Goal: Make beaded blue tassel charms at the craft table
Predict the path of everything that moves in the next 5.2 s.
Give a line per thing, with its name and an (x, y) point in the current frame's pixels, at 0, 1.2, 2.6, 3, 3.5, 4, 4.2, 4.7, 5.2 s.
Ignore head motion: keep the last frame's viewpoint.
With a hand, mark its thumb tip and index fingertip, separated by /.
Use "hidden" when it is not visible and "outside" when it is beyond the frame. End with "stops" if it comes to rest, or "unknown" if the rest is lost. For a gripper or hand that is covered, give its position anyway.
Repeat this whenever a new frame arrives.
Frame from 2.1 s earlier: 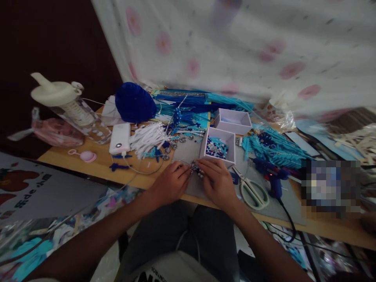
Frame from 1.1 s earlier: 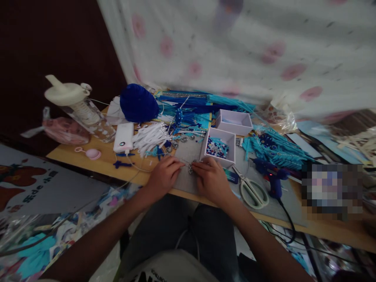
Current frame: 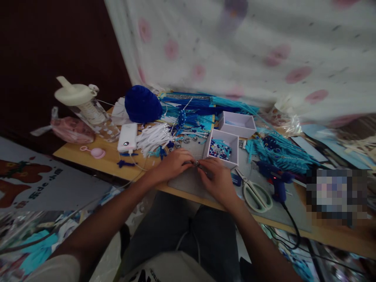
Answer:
silver beaded charm with light blue tassels: (196, 164) (212, 169) (242, 124) (239, 202) (223, 173) (217, 159) (219, 154) (211, 154) (209, 153)
left hand: (194, 165)/(195, 166) (207, 154)/(197, 157) (277, 94)/(251, 105) (270, 159)/(242, 160) (256, 145)/(234, 140) (238, 123)/(223, 124) (235, 121)/(221, 123) (209, 106)/(209, 110) (211, 141)/(207, 141)
right hand: (199, 168)/(195, 164) (215, 157)/(216, 161) (251, 103)/(231, 105) (258, 163)/(230, 173) (238, 147)/(220, 153) unknown

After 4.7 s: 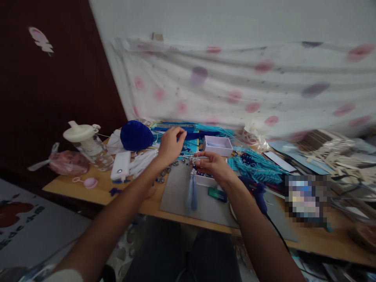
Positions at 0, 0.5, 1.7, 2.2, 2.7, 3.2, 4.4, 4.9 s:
silver beaded charm with light blue tassels: (193, 172) (193, 173) (191, 174) (186, 173) (183, 171) (184, 173) (184, 177) (183, 180)
left hand: (187, 135)/(188, 137) (193, 162)/(190, 162) (191, 162)/(188, 160) (186, 165)/(184, 163) (188, 202)/(190, 193) (192, 202)/(193, 190) (172, 184)/(176, 179) (176, 187)/(183, 183)
right hand: (193, 162)/(195, 157) (193, 165)/(196, 161) (190, 160)/(193, 163) (182, 155)/(185, 160) (186, 162)/(184, 163) (188, 163)/(186, 162) (196, 188)/(192, 186) (181, 221)/(181, 212)

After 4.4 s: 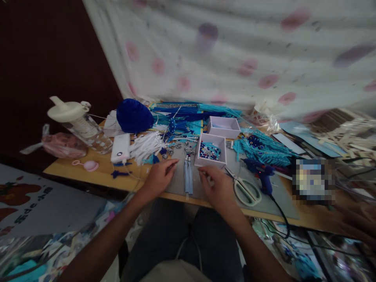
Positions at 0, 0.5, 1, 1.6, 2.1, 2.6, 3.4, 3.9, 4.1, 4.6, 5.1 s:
left hand: (176, 167)/(180, 162) (180, 171)/(187, 166) (179, 163)/(190, 160) (179, 161)/(188, 159) (179, 162)/(188, 161) (179, 161)/(188, 160) (179, 160)/(188, 160) (177, 165)/(188, 160) (183, 183)/(190, 176) (187, 196)/(191, 183) (172, 191)/(177, 178)
right hand: (202, 172)/(197, 169) (185, 203)/(186, 195) (184, 200)/(183, 192) (186, 196)/(184, 190) (188, 198)/(191, 185) (187, 196)/(190, 185) (188, 193)/(190, 184) (195, 198)/(197, 186) (197, 199)/(196, 187) (193, 199)/(189, 184) (181, 201)/(178, 191)

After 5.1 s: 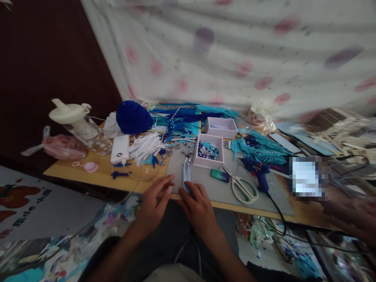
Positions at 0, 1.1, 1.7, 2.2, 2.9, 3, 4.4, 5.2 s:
silver beaded charm with light blue tassels: (187, 164) (187, 197) (194, 228) (199, 236) (214, 245) (214, 244) (225, 221) (231, 229)
left hand: (172, 189)/(176, 177) (192, 214)/(194, 219) (193, 252)/(196, 266) (178, 220)/(190, 241) (209, 202)/(213, 207) (209, 193)/(213, 200) (248, 185)/(245, 197) (254, 209)/(247, 226)
right hand: (180, 199)/(177, 190) (207, 217)/(202, 212) (193, 205)/(185, 207) (196, 212)/(187, 213) (207, 217)/(199, 227) (210, 216)/(200, 221) (220, 225)/(210, 203) (249, 212)/(241, 195)

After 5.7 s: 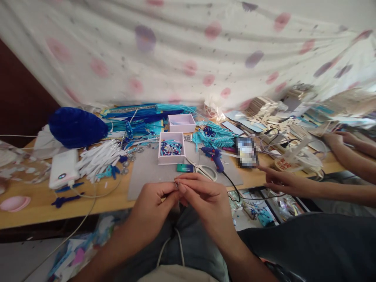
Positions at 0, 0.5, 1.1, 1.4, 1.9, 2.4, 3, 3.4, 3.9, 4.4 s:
silver beaded charm with light blue tassels: (178, 205) (168, 211) (164, 205) (164, 203) (161, 194) (155, 196) (156, 201) (149, 202) (148, 203) (151, 202)
left hand: (184, 188)/(179, 208) (182, 186)/(179, 204) (179, 181)/(179, 193) (177, 172)/(180, 170) (175, 168)/(180, 167) (169, 140)/(174, 146) (166, 143)/(166, 150) (154, 158)/(154, 162) (154, 166)/(156, 170) (156, 163)/(157, 167)
right hand: (179, 185)/(174, 184) (177, 183)/(171, 180) (170, 176)/(166, 175) (164, 154)/(164, 155) (157, 129)/(159, 133) (157, 127)/(157, 129) (176, 125)/(169, 130) (207, 175)/(204, 169) (209, 175)/(206, 167) (206, 175)/(206, 167)

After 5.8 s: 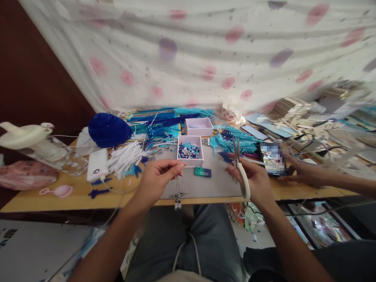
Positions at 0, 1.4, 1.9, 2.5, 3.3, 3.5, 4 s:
silver beaded charm with light blue tassels: (178, 203) (178, 206) (175, 206) (175, 206) (188, 204) (190, 207) (193, 214)
white-handled scissors: (241, 170) (206, 190) (227, 181) (220, 174) (227, 176) stops
left hand: (184, 165)/(185, 169) (188, 175)/(190, 179) (185, 175)/(186, 176) (185, 175)/(186, 179) (196, 185)/(196, 188) (199, 188)/(198, 194) (195, 187)/(199, 189)
right hand: (226, 168)/(225, 157) (192, 200)/(187, 186) (220, 183)/(223, 175) (225, 176)/(224, 176) (191, 189)/(187, 175) (190, 190)/(188, 180) (193, 188)/(194, 186)

